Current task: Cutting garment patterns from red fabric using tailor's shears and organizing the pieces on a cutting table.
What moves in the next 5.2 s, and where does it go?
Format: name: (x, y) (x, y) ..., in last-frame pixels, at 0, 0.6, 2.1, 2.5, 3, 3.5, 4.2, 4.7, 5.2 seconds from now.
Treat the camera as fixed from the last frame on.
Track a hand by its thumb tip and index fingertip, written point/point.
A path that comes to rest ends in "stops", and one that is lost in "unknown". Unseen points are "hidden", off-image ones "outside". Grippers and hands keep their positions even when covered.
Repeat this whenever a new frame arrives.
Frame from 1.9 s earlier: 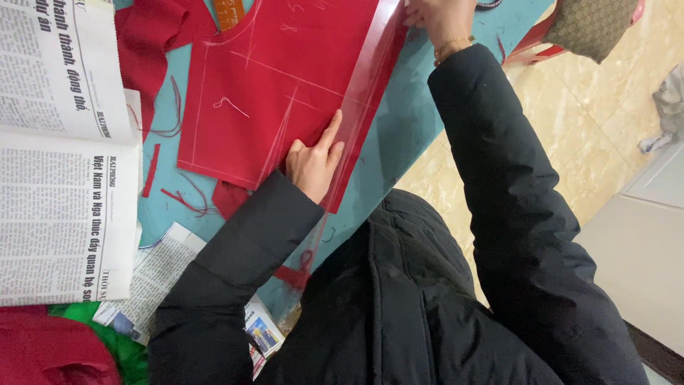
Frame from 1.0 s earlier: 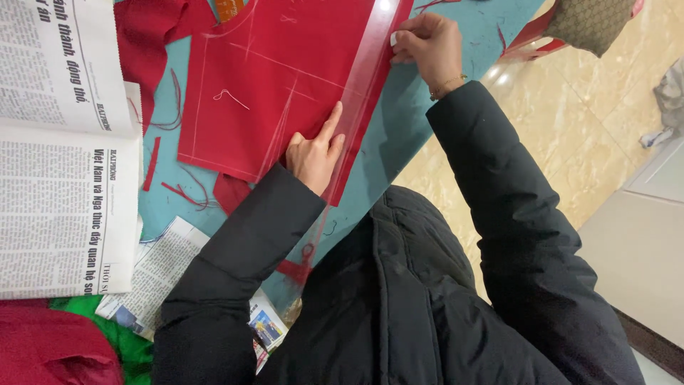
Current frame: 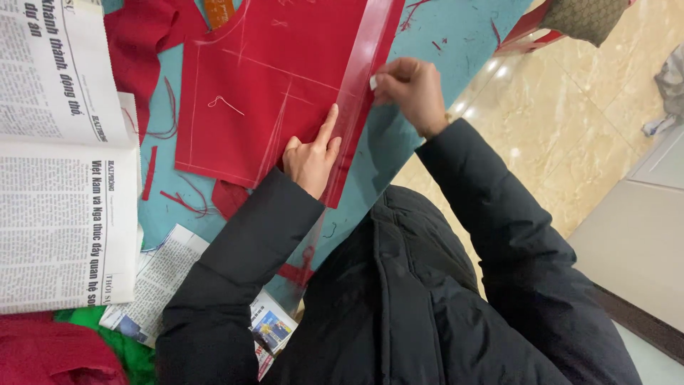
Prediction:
red fabric pattern piece with chalk lines: (285, 89) (285, 89) (285, 89) (287, 71) (286, 85) (286, 80) (281, 81) (291, 70) (278, 68)
clear plastic ruler: (348, 110) (357, 110) outside outside stops
white tailor's chalk: (373, 82) (350, 186) outside hidden hidden hidden hidden hidden hidden
left hand: (338, 140)/(333, 107) (337, 146)/(335, 113) (363, 88)/(360, 48) (323, 73)/(296, 29) (315, 151)/(303, 116) (291, 200)/(278, 185) (283, 198)/(261, 205) (314, 183)/(311, 179) (334, 156)/(327, 156)
right hand: (376, 78)/(373, 75) (358, 186)/(347, 180) outside outside outside outside outside outside outside

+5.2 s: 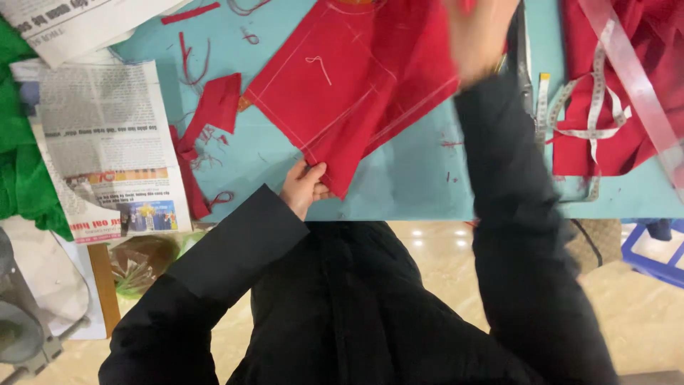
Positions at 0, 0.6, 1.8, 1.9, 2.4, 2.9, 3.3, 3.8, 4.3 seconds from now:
red fabric pattern piece with chalk lines: (358, 70) (372, 79) (359, 81) (361, 79) (379, 88) (357, 100) (357, 100) (357, 100) (331, 109)
black-handled tailor's shears: (525, 75) (525, 75) (525, 75) (525, 75) (525, 75) (525, 75) (504, 155) (477, 218) (369, 336)
left hand: (324, 160)/(318, 155) (324, 172)/(319, 172) (303, 119)/(315, 104) (345, 125)/(360, 114) (449, 98)/(457, 80) (450, 87)/(465, 68) (318, 184)/(331, 168) (317, 190)/(322, 183) (329, 199)/(338, 188)
right hand: (441, 9)/outside (354, 193)/(379, 183) (320, 210)/(336, 205) (303, 203)/(320, 192) (292, 191)/(305, 180) (482, 179)/(512, 170) (499, 170)/(526, 161) (462, 222)/(488, 217) (335, 327)/(356, 308)

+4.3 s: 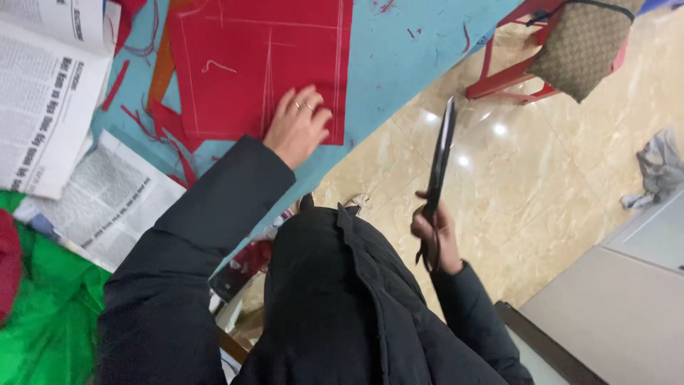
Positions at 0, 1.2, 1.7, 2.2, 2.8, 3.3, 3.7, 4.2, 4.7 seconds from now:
red fabric pattern piece with chalk lines: (264, 53) (260, 39) (260, 31) (260, 24) (254, 18) (259, 18) (259, 21) (256, 15) (254, 7)
black-handled tailor's shears: (437, 182) (346, 212) (338, 210) (334, 193) (332, 178) (331, 176) (330, 177) (331, 154) (330, 145)
left hand: (327, 132)/(325, 115) (322, 130)/(314, 134) (319, 124)/(312, 135) (321, 122)/(314, 131) (317, 114)/(312, 125) stops
right hand: (414, 218)/(420, 193) (353, 247)/(341, 217) (349, 248)/(341, 218) (334, 224)/(336, 198) (330, 208)/(335, 187) (331, 203)/(330, 182) (331, 204)/(325, 185) (332, 180)/(325, 167) (330, 169)/(326, 156)

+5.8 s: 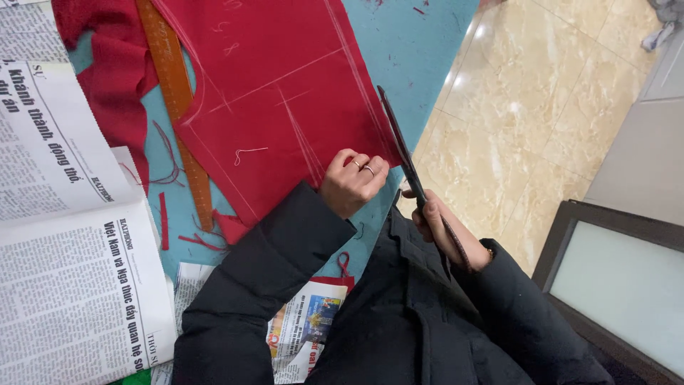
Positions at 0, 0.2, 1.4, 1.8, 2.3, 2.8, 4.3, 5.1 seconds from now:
red fabric pattern piece with chalk lines: (284, 90) (280, 91) (274, 90) (274, 89) (275, 87) (271, 86) (265, 81) (259, 75)
black-handled tailor's shears: (413, 176) (408, 170) (401, 148) (399, 144) (399, 148) (390, 125) (381, 104) (389, 114)
left hand: (389, 160)/(380, 168) (386, 161)/(378, 170) (387, 165)/(379, 171) (387, 165)/(379, 172) (388, 165)/(380, 171) (384, 165)/(378, 172) (382, 165)/(376, 172) (359, 127)/(351, 119)
right hand: (429, 202)/(403, 206) (422, 196)/(398, 198) (412, 173)/(394, 182) (411, 169)/(395, 184) (408, 167)/(398, 188) (396, 151)/(385, 151) (382, 123)/(381, 140) (396, 132)/(388, 156)

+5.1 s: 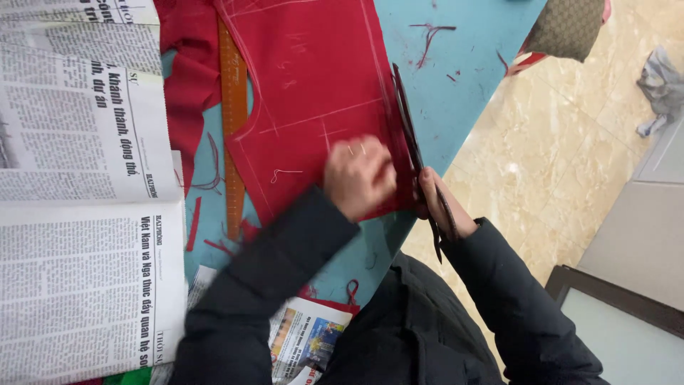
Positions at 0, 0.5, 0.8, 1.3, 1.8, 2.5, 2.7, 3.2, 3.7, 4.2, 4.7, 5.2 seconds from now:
black-handled tailor's shears: (417, 158) (417, 160) (420, 157) (438, 165) (445, 178) (455, 187) (445, 180) (416, 150) (403, 129) (401, 125) (403, 129) (401, 110)
left hand: (392, 165)/(386, 157) (360, 17)/(358, 5) (372, 42)/(367, 25) (408, 163)/(396, 138) (405, 150)/(385, 130) (384, 117)/(379, 109) (383, 116)/(381, 111) (387, 119)/(381, 115) stops
right hand: (422, 175)/(409, 195) (429, 174)/(419, 197) (430, 170)/(421, 197) (458, 183)/(433, 171) (471, 189)/(437, 175) (490, 198)/(446, 184) (474, 192)/(436, 175) (428, 163)/(410, 149) (407, 151)/(403, 132) (403, 146)/(399, 131) (403, 145)/(397, 134) (407, 136)/(395, 134)

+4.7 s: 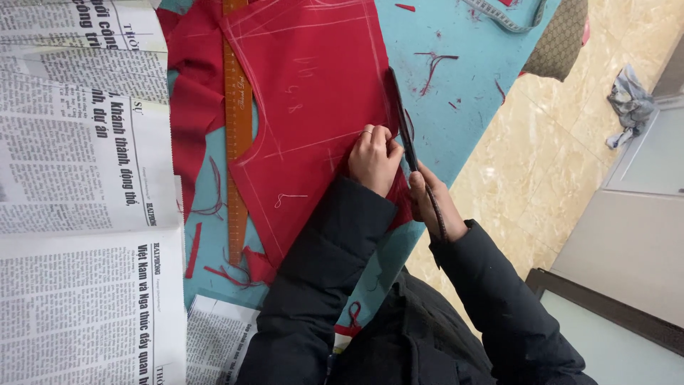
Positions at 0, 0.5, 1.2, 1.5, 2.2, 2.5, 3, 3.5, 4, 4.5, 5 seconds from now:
black-handled tailor's shears: (410, 155) (407, 135) (406, 138) (408, 137) (407, 124) (412, 136) (414, 134) (424, 140) (428, 140) (444, 150) (448, 183)
left hand: (392, 143)/(386, 139) (393, 143)/(387, 140) (393, 141)/(387, 140) (394, 143)/(387, 140) (395, 137)/(386, 133) (342, 36)/(346, 31) (357, 32)/(368, 19) (392, 94)/(377, 86) (390, 87)/(377, 78) (371, 83)/(377, 67) (382, 100)/(379, 92)
right hand: (412, 172)/(403, 158) (414, 161)/(399, 156) (406, 153)/(399, 159) (410, 157)/(400, 154) (418, 143)/(402, 127) (429, 150)/(408, 131) (432, 149)/(410, 130) (442, 161)/(421, 143) (444, 163)/(432, 142) (471, 158)/(438, 149) (481, 202)/(443, 182)

